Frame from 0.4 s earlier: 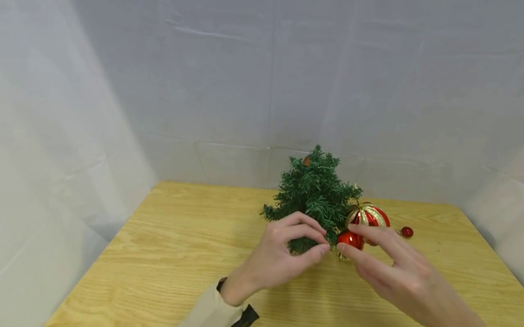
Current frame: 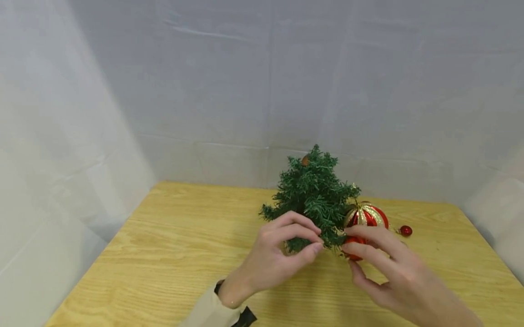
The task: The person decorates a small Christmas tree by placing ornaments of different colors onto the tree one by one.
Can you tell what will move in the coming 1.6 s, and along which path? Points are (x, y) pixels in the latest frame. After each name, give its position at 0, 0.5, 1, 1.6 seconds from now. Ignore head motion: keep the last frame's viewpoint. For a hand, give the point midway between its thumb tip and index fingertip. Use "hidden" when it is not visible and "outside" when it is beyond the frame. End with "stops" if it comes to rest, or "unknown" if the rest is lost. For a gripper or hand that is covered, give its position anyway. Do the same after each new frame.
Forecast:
shiny red ball ornament: (355, 248) (359, 262) (329, 261) (317, 251)
left hand: (311, 245) (313, 247) (312, 243) (301, 231)
right hand: (338, 256) (327, 257) (328, 249) (322, 236)

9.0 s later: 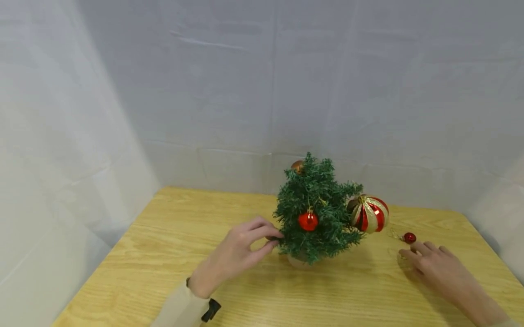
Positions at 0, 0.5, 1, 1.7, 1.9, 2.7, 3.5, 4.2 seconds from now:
small gold ball ornament: (404, 260) hidden hidden (388, 268) (378, 266) (344, 268) (321, 264) (305, 258)
small green Christmas tree: (314, 211) (312, 210) (309, 210) (307, 210) (307, 210) (304, 208) (301, 207) (297, 204)
left hand: (272, 239) (274, 239) (273, 239) (267, 235) (267, 235) (273, 237) (269, 232) (266, 228)
right hand: (389, 255) (405, 261) (403, 265) (373, 262) (365, 260) (333, 261) (311, 257) (297, 250)

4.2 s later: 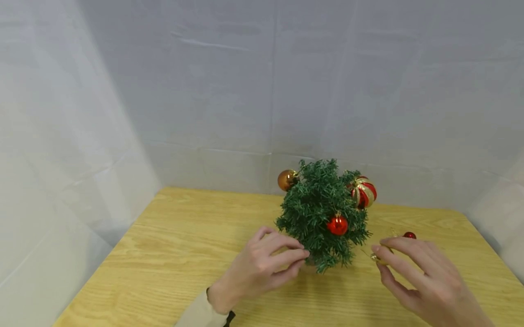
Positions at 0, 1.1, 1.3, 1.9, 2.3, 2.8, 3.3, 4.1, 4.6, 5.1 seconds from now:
small gold ball ornament: (381, 259) (355, 260) (354, 261) (350, 263) (350, 264) (357, 266) (347, 271) (330, 280) (320, 273) (310, 268)
left hand: (298, 256) (307, 254) (310, 256) (314, 259) (313, 261) (311, 261) (312, 263) (313, 263) (307, 262) (299, 251)
right hand: (366, 256) (338, 263) (336, 264) (332, 267) (333, 269) (333, 270) (330, 272) (331, 266) (329, 266) (322, 262)

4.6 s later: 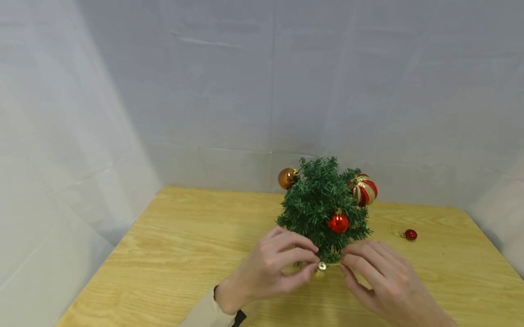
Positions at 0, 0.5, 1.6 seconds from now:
small gold ball ornament: (321, 271) (311, 266) (308, 238)
left hand: (308, 260) (300, 249) (296, 217)
right hand: (330, 264) (322, 260) (322, 227)

